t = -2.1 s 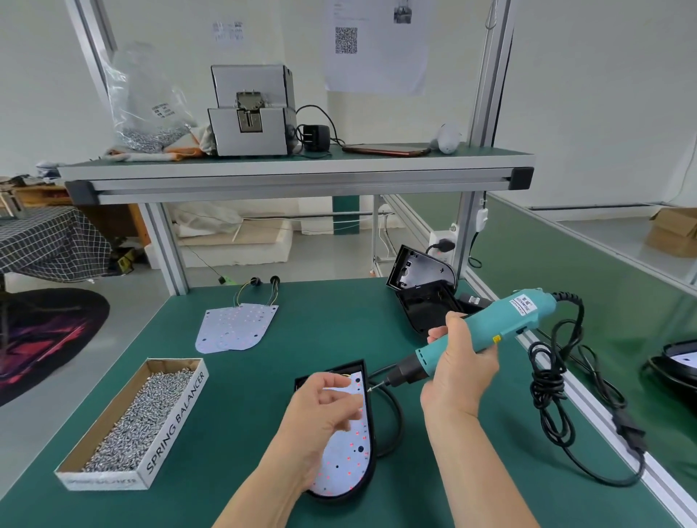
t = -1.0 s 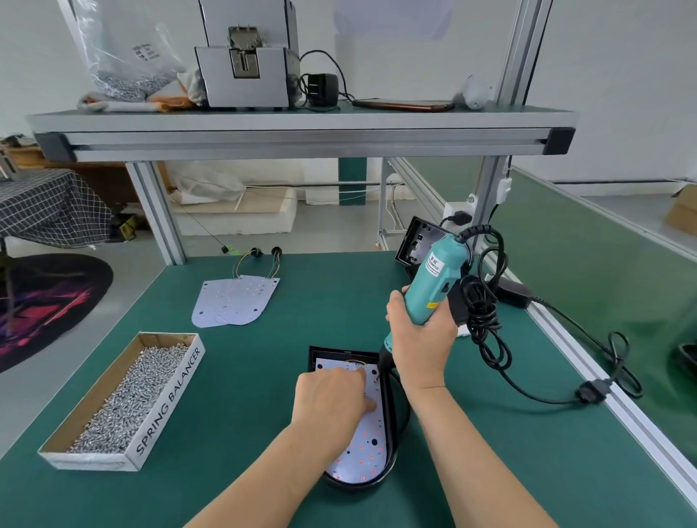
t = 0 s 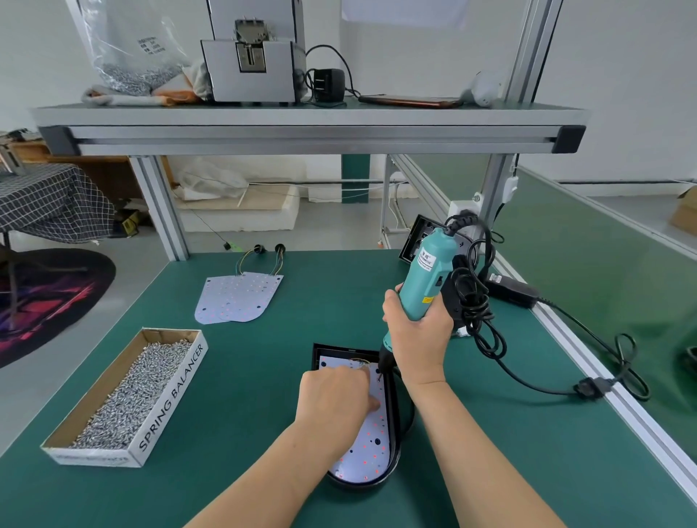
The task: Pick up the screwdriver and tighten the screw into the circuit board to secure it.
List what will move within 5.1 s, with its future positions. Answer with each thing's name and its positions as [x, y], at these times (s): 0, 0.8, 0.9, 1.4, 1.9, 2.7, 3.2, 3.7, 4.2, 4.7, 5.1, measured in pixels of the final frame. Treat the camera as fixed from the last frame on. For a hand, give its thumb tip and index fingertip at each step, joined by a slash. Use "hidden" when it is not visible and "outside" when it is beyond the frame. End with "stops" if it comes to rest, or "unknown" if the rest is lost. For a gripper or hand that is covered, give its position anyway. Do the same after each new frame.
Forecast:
teal electric screwdriver: [419, 292] [457, 269] [476, 280] [499, 341] [496, 345] [504, 346] [494, 343] [490, 338] [495, 330] [429, 345] [423, 350]
black casing with fitted circuit board: [356, 415] [355, 415] [355, 413] [338, 419] [338, 419] [338, 419] [338, 419] [338, 419] [338, 419] [357, 411] [356, 410]
left hand: [371, 385]/[358, 382] [370, 386]/[361, 371] [370, 391]/[362, 374] [333, 409]/[350, 392] [350, 411]/[356, 424] [356, 440]/[365, 423] [362, 440]/[366, 422] [344, 422]/[355, 434] [300, 389]/[298, 422] [348, 403]/[323, 404] [346, 405]/[326, 402]
right hand: [390, 292]/[397, 293] [415, 258]/[424, 261] [436, 263]/[445, 270] [476, 303]/[484, 318] [468, 306]/[474, 325] [473, 309]/[476, 324] [466, 310]/[473, 323] [461, 305]/[468, 319] [460, 297]/[468, 317] [394, 334]/[399, 348] [389, 338]/[394, 350]

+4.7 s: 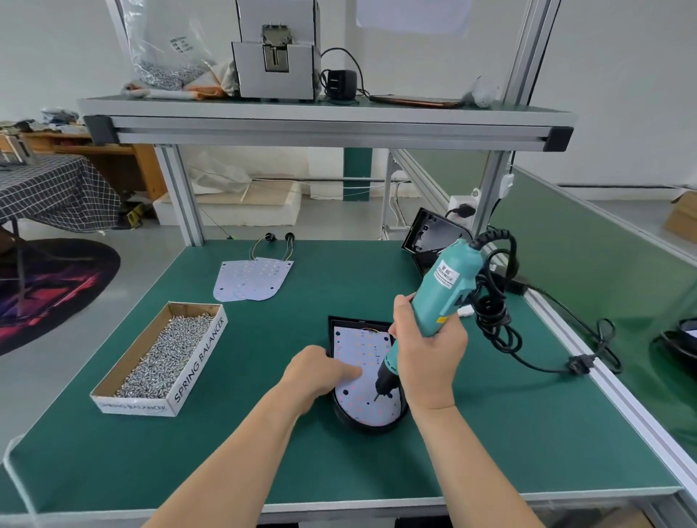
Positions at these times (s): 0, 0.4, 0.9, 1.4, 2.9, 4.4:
teal electric screwdriver: [431, 308] [426, 313] [423, 314] [417, 313] [477, 290] [474, 298]
left hand: [357, 369]/[334, 370] [355, 371]/[336, 370] [355, 372]/[337, 371] [357, 371]/[336, 371] [320, 359]/[328, 360] [360, 383]/[359, 374]
right hand: [402, 298]/[405, 313] [397, 302]/[401, 314] [394, 302]/[399, 316] [387, 306]/[391, 316] [457, 262]/[458, 278] [453, 267]/[453, 288]

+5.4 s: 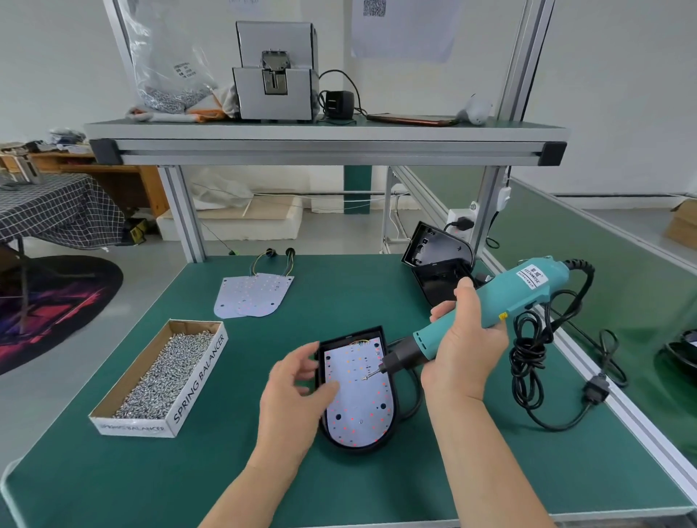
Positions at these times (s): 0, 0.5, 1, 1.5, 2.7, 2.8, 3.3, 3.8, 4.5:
teal electric screwdriver: [479, 310] [467, 298] [401, 280] [388, 280] [377, 276] [378, 277] [384, 283] [449, 266] [515, 346]
black casing with fitted circuit board: [357, 389] [369, 391] [371, 394] [371, 395] [370, 396] [370, 395] [370, 396] [371, 393] [373, 390]
left hand: [334, 383]/[320, 348] [359, 385]/[335, 388] [364, 386]/[359, 381] [363, 384]/[357, 381] [363, 384]/[355, 381] [363, 384]/[355, 381] [361, 386]/[353, 384] [360, 387]/[355, 382] [357, 381]/[355, 380]
right hand: [460, 280]/[465, 296] [444, 272]/[447, 291] [380, 264]/[383, 279] [365, 267]/[372, 281] [355, 266]/[364, 283] [355, 268]/[364, 284] [361, 277]/[368, 292] [428, 246]/[431, 261] [505, 329]/[531, 342]

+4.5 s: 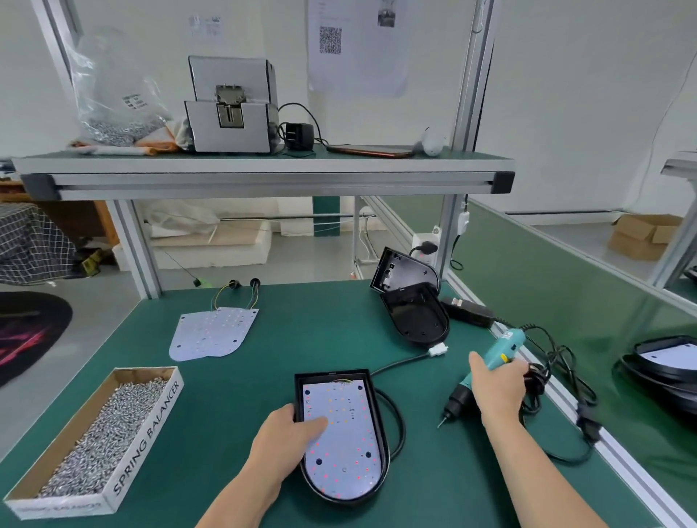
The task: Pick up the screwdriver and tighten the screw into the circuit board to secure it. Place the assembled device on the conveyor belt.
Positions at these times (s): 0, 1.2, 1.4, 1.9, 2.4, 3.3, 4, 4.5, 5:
black casing with fitted circuit board: [341, 434] [331, 420] [331, 420] [346, 417] hidden hidden hidden outside hidden
left hand: [325, 424]/[323, 422] [297, 405]/[294, 430] [296, 405]/[292, 432] [278, 395]/[294, 412] unknown
right hand: [472, 354]/[498, 365] [362, 359]/[362, 385] [344, 402]/[356, 401] [366, 413]/[379, 424] unknown

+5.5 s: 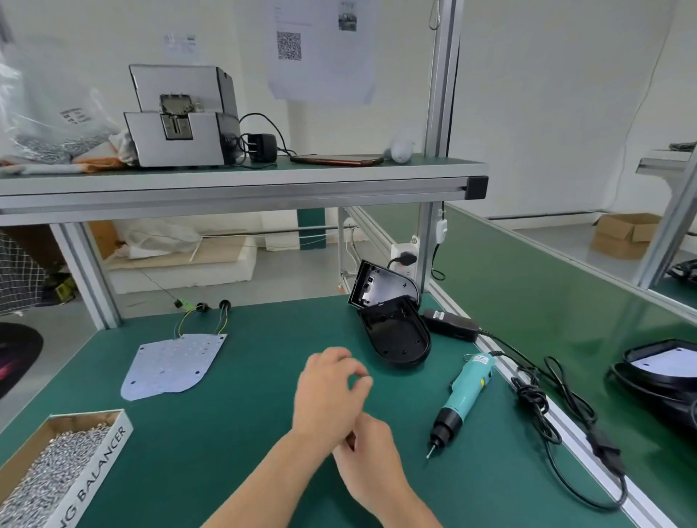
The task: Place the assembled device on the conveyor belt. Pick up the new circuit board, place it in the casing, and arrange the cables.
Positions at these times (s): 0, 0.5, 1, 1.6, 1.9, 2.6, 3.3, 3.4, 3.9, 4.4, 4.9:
empty black plastic casing: [396, 332] hidden hidden [306, 429] [307, 450] [308, 440] [309, 451] [309, 451] [308, 448] [318, 504] outside
white circuit board with cable: [192, 361] [192, 361] [192, 361] [192, 361] [192, 361] [192, 359] [194, 354] [198, 354] [210, 440] outside outside

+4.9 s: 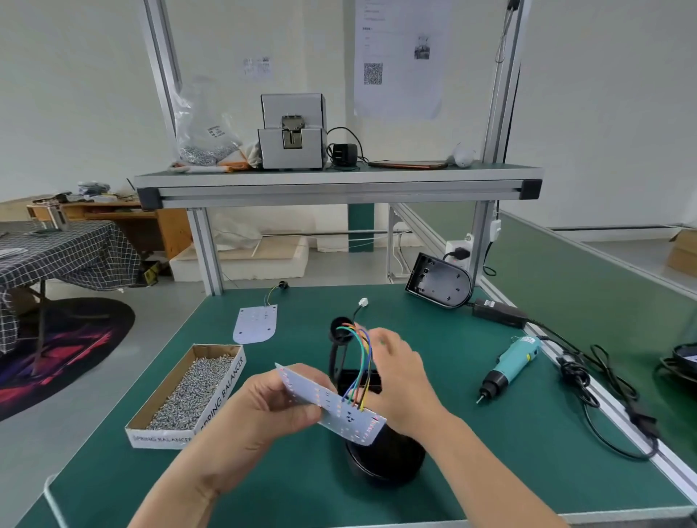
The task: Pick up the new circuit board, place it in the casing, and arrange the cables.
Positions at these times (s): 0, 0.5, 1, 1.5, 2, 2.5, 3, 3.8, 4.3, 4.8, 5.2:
empty black plastic casing: [382, 432] [382, 432] [382, 432] [382, 432] [382, 432] [382, 432] [382, 432] [371, 408] [367, 398] [340, 388] [321, 387]
white circuit board with cable: [330, 405] [285, 348] [327, 373] [276, 338] [311, 380] [346, 409] [356, 412] [338, 398] [329, 395] [301, 392] [289, 389]
left hand: [328, 407]/[325, 393] [273, 361]/[282, 344] [315, 370]/[338, 350] [281, 335]/[285, 336] [302, 377]/[322, 365] [337, 404]/[348, 390] [345, 405]/[355, 393] [331, 388]/[343, 370] [324, 383]/[340, 368] [295, 379]/[312, 368] [277, 382]/[293, 362]
right hand: [350, 388]/[354, 328] [337, 367]/[329, 363] [336, 315]/[337, 321] [363, 376]/[348, 350] [415, 310]/[409, 326] [415, 307]/[403, 316] [404, 335]/[393, 342] [383, 334]/[393, 347] [422, 364]/[398, 315] [414, 353]/[389, 342] [480, 352]/[469, 347]

